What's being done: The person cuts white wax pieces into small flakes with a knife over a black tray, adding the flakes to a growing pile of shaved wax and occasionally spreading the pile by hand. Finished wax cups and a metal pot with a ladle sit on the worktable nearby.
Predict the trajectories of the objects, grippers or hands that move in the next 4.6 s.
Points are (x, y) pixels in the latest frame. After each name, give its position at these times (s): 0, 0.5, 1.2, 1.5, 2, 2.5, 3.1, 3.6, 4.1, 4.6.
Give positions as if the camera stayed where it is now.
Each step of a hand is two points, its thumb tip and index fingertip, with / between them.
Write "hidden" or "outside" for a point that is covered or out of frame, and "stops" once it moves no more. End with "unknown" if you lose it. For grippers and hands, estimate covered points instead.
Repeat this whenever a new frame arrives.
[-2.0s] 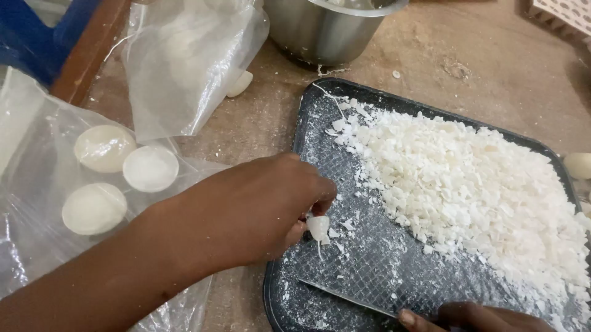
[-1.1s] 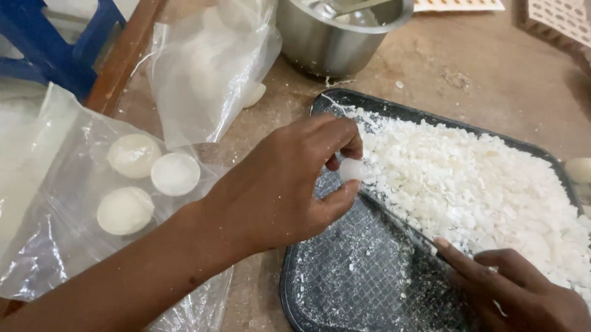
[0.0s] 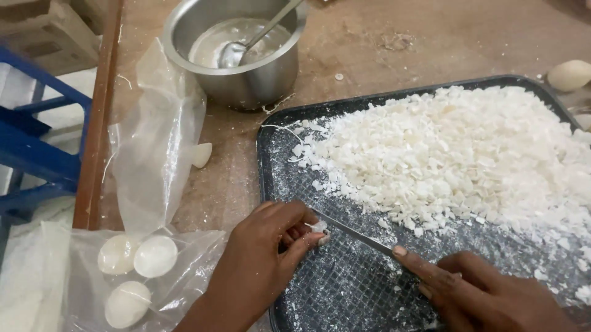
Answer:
knife with dark handle: (383, 249) (373, 259) (381, 248) (375, 248) (387, 257) (405, 232) (381, 233) (364, 257) (363, 255) (393, 223)
small white wax piece with wick: (319, 227) (332, 230) (340, 235) (332, 237) (331, 227) (341, 225) (341, 229) (339, 224) (341, 226) (345, 225)
left hand: (322, 238)/(314, 220) (332, 242)/(322, 229) (334, 250)/(337, 233) (334, 249)/(333, 233) (324, 242)/(339, 217) (333, 237)/(338, 217) (339, 242)/(335, 217) (337, 232)/(331, 216) (337, 237)/(336, 218) (340, 238)/(342, 216)
right hand: (432, 302)/(403, 261) (427, 312)/(396, 279) (417, 295)/(396, 246) (415, 299)/(390, 249) (418, 291)/(401, 260) (421, 271)/(426, 240) (420, 290)/(395, 240) (407, 318)/(381, 274) (412, 319)/(380, 268) (423, 247)/(406, 226)

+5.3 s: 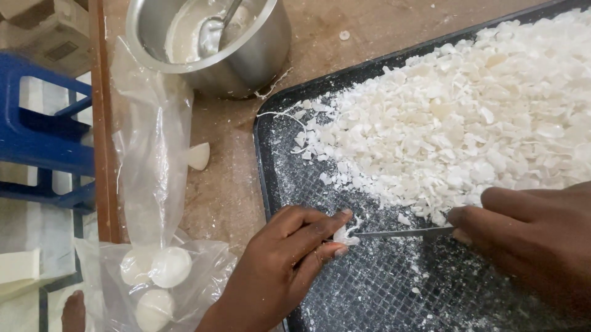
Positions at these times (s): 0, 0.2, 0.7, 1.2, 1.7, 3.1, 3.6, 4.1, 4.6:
knife with dark handle: (425, 231) (428, 238) (429, 245) (430, 243) (432, 240) (443, 241) (437, 228) (446, 243) (437, 266)
small white wax piece with wick: (344, 235) (347, 235) (345, 250) (339, 258) (337, 260) (322, 263) (332, 253) (350, 246) (348, 250)
left hand: (341, 253)/(349, 213) (335, 251)/(353, 211) (331, 259)/(357, 235) (333, 265)/(352, 246) (326, 270)/(344, 252) (326, 277)/(321, 257) (336, 270)/(335, 246) (348, 260)/(343, 239) (347, 264)/(338, 250)
right hand: (467, 249)/(459, 221) (468, 259)/(451, 233) (468, 270)/(474, 251) (471, 271)/(460, 250) (492, 267)/(459, 230) (470, 262)/(477, 246) (459, 245)/(468, 229) (455, 324)/(406, 240) (455, 329)/(406, 275)

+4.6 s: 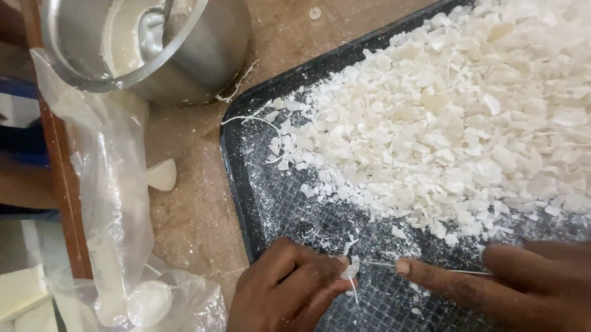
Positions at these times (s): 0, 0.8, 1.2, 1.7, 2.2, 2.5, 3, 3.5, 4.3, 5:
knife with dark handle: (452, 271) (391, 276) (459, 281) (446, 286) (436, 279) (455, 265) (384, 285) (461, 301) (442, 300) (452, 259)
small white wax piece with wick: (350, 270) (350, 274) (350, 274) (348, 272) (352, 277) (343, 287) (351, 280) (353, 285) (353, 279) (357, 281)
left hand: (350, 285)/(338, 271) (351, 290)/(339, 270) (352, 289)/(339, 273) (348, 283)/(335, 278) (357, 289)/(343, 274) (345, 292)/(340, 279) (348, 296)/(345, 287) (358, 307)/(343, 285) (361, 294)/(339, 293) (360, 297)/(347, 281)
right hand: outside/(417, 281) outside/(424, 283) outside/(415, 285) outside/(408, 291) outside/(400, 280) outside/(412, 263) outside/(418, 298) outside/(412, 309) (441, 323)/(396, 300) outside/(407, 256)

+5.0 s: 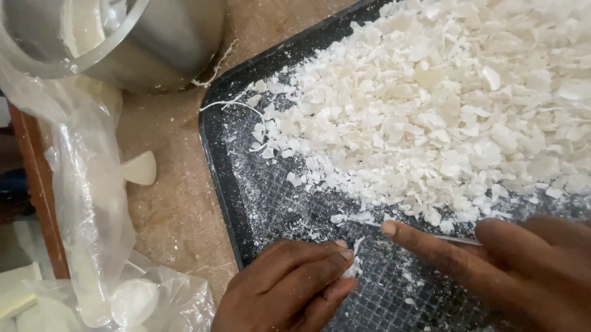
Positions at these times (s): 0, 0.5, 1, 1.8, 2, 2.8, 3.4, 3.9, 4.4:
knife with dark handle: (452, 239) (468, 254) (384, 251) (417, 253) (414, 253) (421, 265) (421, 281) (421, 286) (414, 275)
small white wax piece with wick: (352, 267) (348, 258) (353, 259) (373, 272) (391, 283) (385, 294) (399, 297) (398, 305) (372, 263)
left hand: (355, 283)/(342, 268) (354, 283)/(343, 255) (346, 275)/(340, 252) (363, 277)/(336, 278) (375, 286)/(345, 289) (372, 295)/(369, 280) (396, 310)/(387, 273) (400, 313)/(382, 284) (343, 269)/(362, 264)
right hand: outside/(406, 238) outside/(414, 256) outside/(410, 257) (408, 283)/(387, 248) (416, 280)/(397, 257) (422, 295)/(432, 284) (427, 311)/(431, 298) (429, 304)/(439, 302) (419, 294)/(427, 296)

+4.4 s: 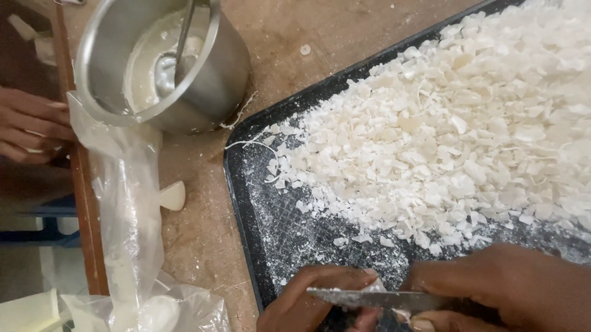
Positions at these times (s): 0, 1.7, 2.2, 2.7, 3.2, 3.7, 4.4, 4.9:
knife with dark handle: (416, 301) hidden hidden hidden (378, 272) (378, 266) (393, 265) (395, 268)
small white wax piece with wick: (377, 289) (350, 263) (352, 264) (356, 264) (360, 266) (349, 263) (351, 285) (353, 298)
left hand: (350, 294)/(368, 289) (343, 275)/(341, 262) (344, 277)/(342, 265) (347, 277)/(346, 266) (348, 276)/(348, 268) (343, 274)/(344, 254) (343, 299)/(347, 276) (342, 310)/(346, 290)

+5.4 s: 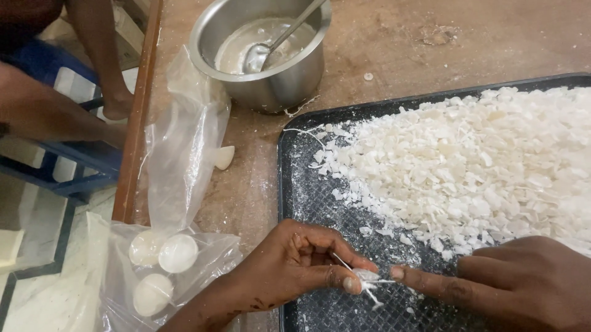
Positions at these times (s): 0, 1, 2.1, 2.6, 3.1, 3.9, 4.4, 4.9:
knife with dark handle: (390, 281) (402, 258) (440, 245) (403, 245) (404, 240) (425, 271) (443, 242) (437, 243)
small white wax piece with wick: (366, 277) (354, 246) (360, 229) (352, 224) (361, 236) (360, 247) (368, 236) (367, 233)
left hand: (354, 280)/(363, 269) (348, 258)/(353, 235) (353, 240)/(359, 227) (348, 232)/(347, 214) (357, 240)/(366, 223) (359, 258)/(358, 239) (362, 248)/(366, 224) (359, 238)/(367, 218)
right hand: (464, 321)/(410, 269) (466, 304)/(415, 246) (461, 254)/(427, 235) (458, 277)/(415, 238) (462, 276)/(415, 235) (445, 280)/(414, 261) (449, 268)/(422, 217) (446, 265)/(416, 216)

